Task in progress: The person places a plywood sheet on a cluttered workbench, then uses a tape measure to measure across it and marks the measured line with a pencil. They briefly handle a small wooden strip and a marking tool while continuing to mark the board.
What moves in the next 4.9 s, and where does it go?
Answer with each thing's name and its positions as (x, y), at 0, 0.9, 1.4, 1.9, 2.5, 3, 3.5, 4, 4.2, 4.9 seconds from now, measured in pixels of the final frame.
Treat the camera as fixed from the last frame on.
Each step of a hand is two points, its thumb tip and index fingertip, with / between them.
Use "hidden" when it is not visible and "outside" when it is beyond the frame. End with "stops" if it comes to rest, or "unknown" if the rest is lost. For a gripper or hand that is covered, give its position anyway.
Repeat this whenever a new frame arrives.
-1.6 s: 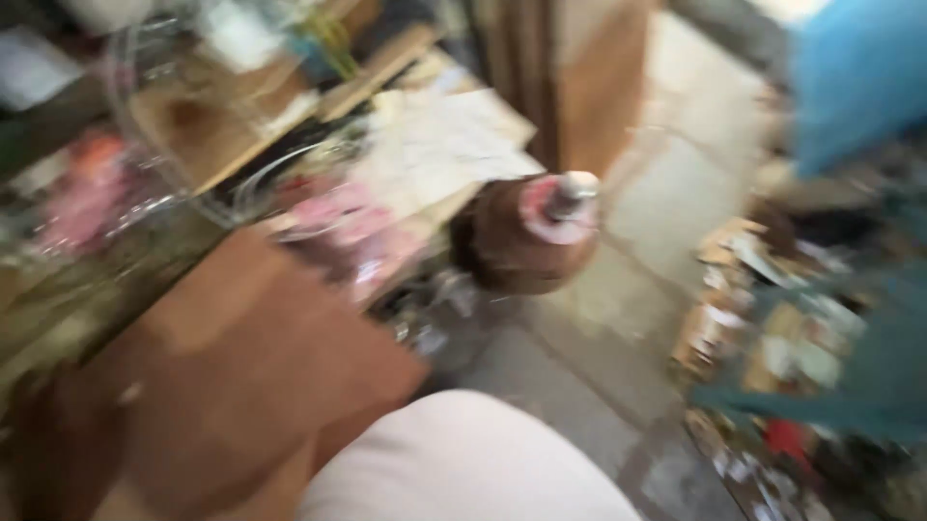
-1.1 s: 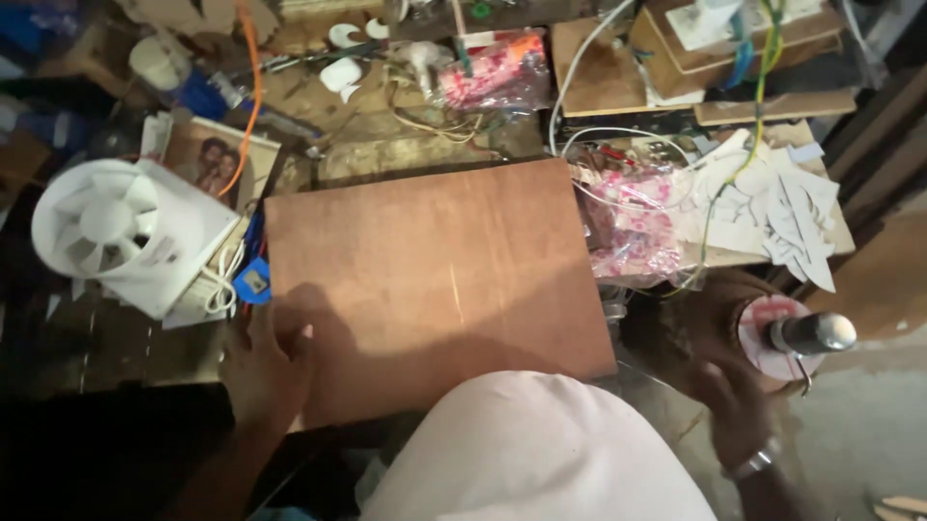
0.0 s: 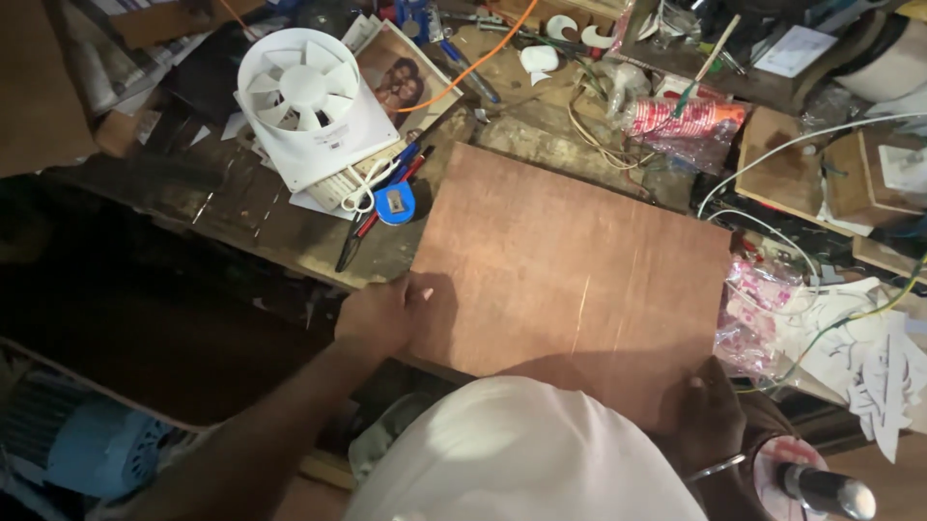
plywood sheet: (568, 282) (552, 274) (548, 270) (548, 277) (533, 275) (546, 263) (547, 268) (550, 277) stops
blue and white tape measure: (394, 203) (394, 203) (394, 203) (402, 211) (307, 193) (333, 302) hidden hidden hidden (557, 363)
left hand: (426, 294)/(406, 288) (386, 343)/(381, 326) (370, 254)/(367, 226) (392, 226)/(407, 188) (329, 212)/(302, 174) (351, 302)/(349, 303) (398, 198)/(396, 193) (401, 187)/(391, 179) (411, 179)/(399, 180) (576, 381)/(586, 345)
right hand: (694, 379)/(694, 360) (685, 375)/(687, 358) (688, 366)/(690, 341) (701, 407)/(697, 396) (663, 364)/(669, 343) (660, 393)/(658, 358) (685, 375)/(682, 356) (702, 437)/(710, 418) (716, 438)/(729, 418) (599, 361)/(586, 323)

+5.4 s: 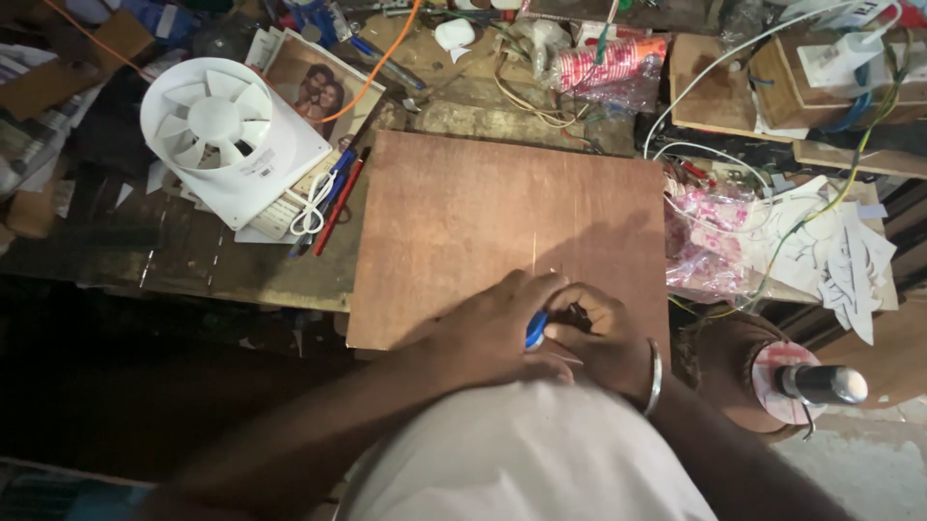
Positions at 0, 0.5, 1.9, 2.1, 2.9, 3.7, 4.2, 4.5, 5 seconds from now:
blue and white tape measure: (536, 329) (514, 242) (491, 242) stops
left hand: (567, 377)/(556, 274) (362, 247)/(359, 239) (339, 245)/(329, 235) stops
right hand: (549, 333)/(545, 313) (698, 265)/(707, 260) (674, 247)/(683, 240) (665, 232)/(666, 222) (538, 250)/(539, 243) (543, 256)/(539, 250) stops

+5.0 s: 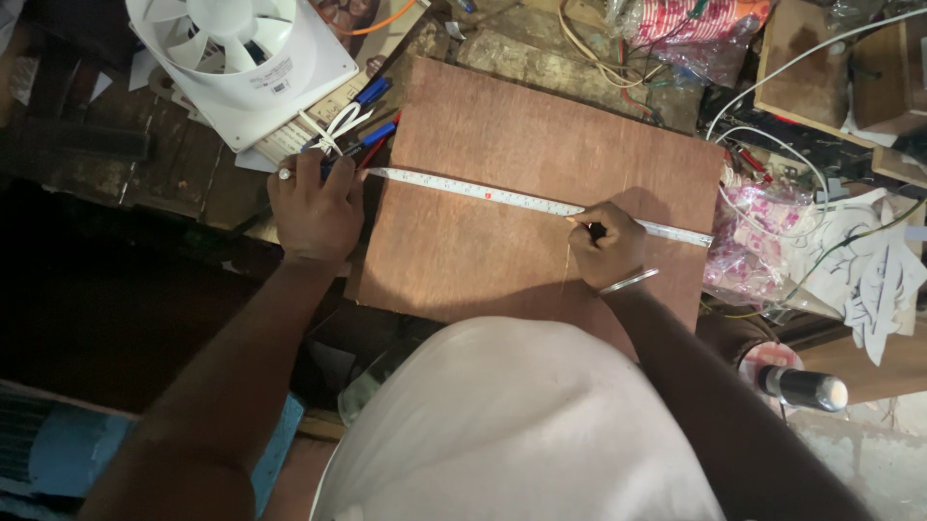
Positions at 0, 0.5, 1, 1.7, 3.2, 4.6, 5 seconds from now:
blue and white tape measure: (521, 201) (522, 202) (522, 200) (522, 201) (522, 200) (497, 193) (520, 235)
short orange pencil: (577, 221) (572, 221) (572, 219) (569, 219) (572, 217) (650, 198) (575, 212)
left hand: (358, 179)/(346, 161) (359, 180)/(345, 159) (358, 179)/(345, 161) (358, 178)/(345, 162) (357, 178)/(345, 159) (357, 172)/(345, 158) (471, 240)/(475, 223)
right hand: (581, 224)/(579, 217) (578, 224)/(576, 218) (578, 224)/(576, 217) (571, 223)/(572, 217) (573, 222)/(574, 217) (632, 226)/(633, 208) (580, 247)/(574, 233)

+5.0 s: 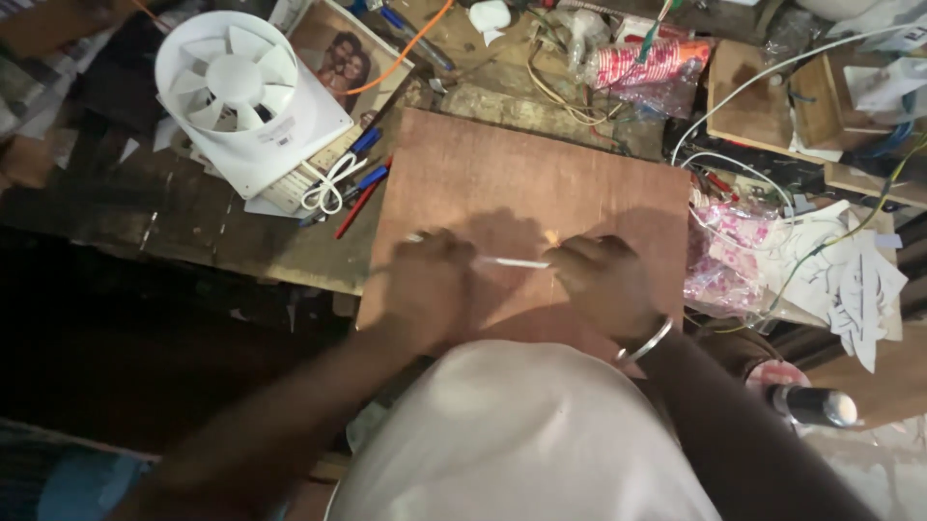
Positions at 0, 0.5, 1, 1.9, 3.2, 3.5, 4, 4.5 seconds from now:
blue and white tape measure: (504, 262) (548, 263) (510, 251) (548, 260) (702, 301) (699, 298) (696, 296) (694, 292)
left hand: (460, 269)/(463, 254) (547, 257)/(555, 268) (426, 250)/(428, 236) (386, 233)/(379, 226) (395, 236)/(380, 236) stops
right hand: (560, 270)/(552, 257) (546, 302)/(541, 266) (642, 297)/(656, 289) (689, 286)/(705, 282) (559, 247)/(554, 244) stops

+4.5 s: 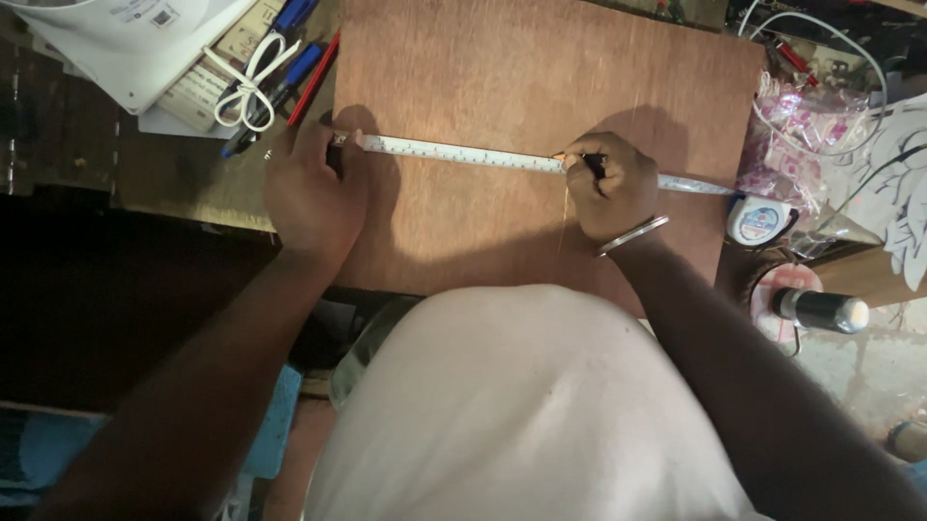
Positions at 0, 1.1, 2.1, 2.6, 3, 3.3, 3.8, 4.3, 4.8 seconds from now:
blue and white tape measure: (759, 220) (760, 221) (759, 223) (759, 225) (754, 238) stops

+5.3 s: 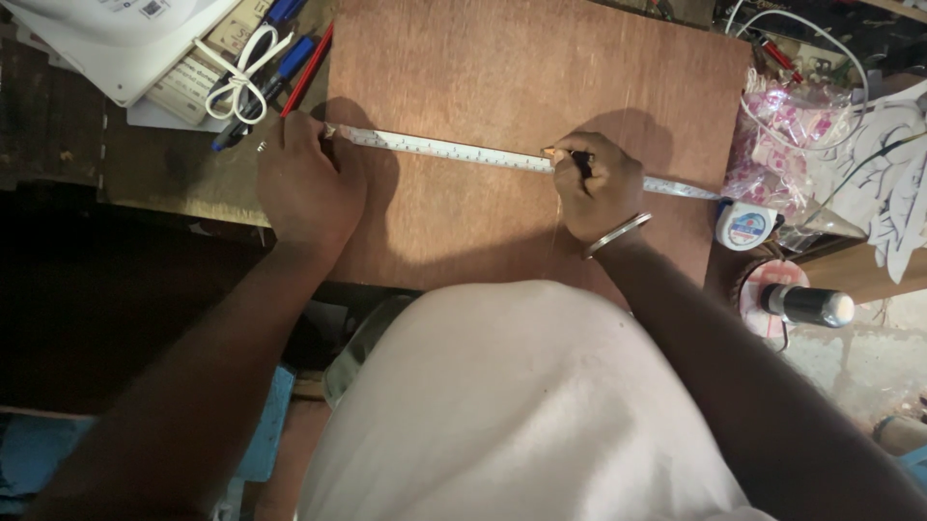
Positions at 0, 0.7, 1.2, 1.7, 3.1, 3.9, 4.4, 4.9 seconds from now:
plywood sheet: (524, 142) (524, 142) (524, 142) (524, 142) (508, 150) outside (565, 92) (560, 96)
blue and white tape measure: (744, 224) (749, 226) (724, 218) (664, 244) (340, 315) outside outside (327, 62)
short orange pencil: (550, 152) (590, 134) hidden hidden hidden hidden hidden hidden
left hand: (340, 135)/(322, 134) (371, 146)/(356, 120) (364, 140)/(353, 138) (443, 180)/(441, 174) (342, 295)/(359, 294) outside outside (362, 93)/(354, 56)
right hand: (562, 154)/(562, 151) (602, 148)/(596, 137) (701, 217)/(718, 194) (635, 250)/(653, 223) (551, 22)/outside outside/(796, 1) (701, 133)/(682, 141) (697, 161)/(705, 144)

